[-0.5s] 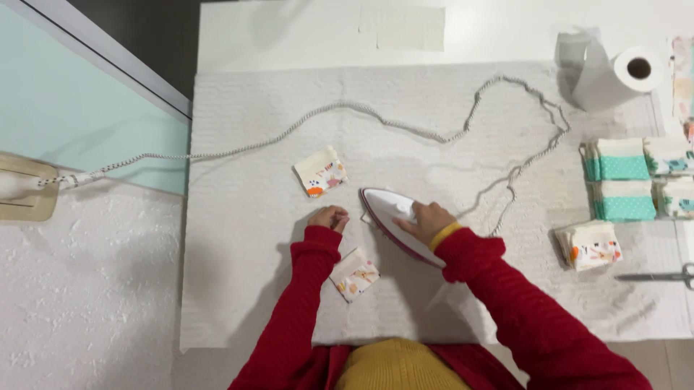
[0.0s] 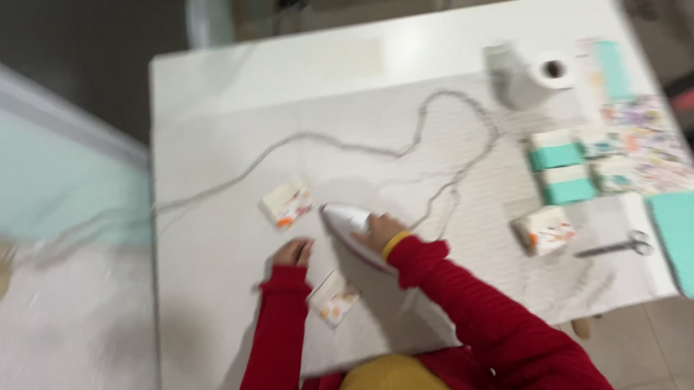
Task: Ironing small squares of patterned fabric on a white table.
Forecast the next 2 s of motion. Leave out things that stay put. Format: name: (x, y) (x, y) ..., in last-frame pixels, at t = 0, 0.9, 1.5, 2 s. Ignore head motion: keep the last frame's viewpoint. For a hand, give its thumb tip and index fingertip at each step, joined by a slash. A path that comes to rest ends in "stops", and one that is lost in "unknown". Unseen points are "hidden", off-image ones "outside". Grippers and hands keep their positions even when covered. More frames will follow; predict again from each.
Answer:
white and maroon clothes iron: (359, 233) (350, 222) (353, 221) (357, 217)
left hand: (308, 244)/(309, 242) (307, 242)/(307, 236) (313, 243)/(313, 238) (320, 240)/(320, 233)

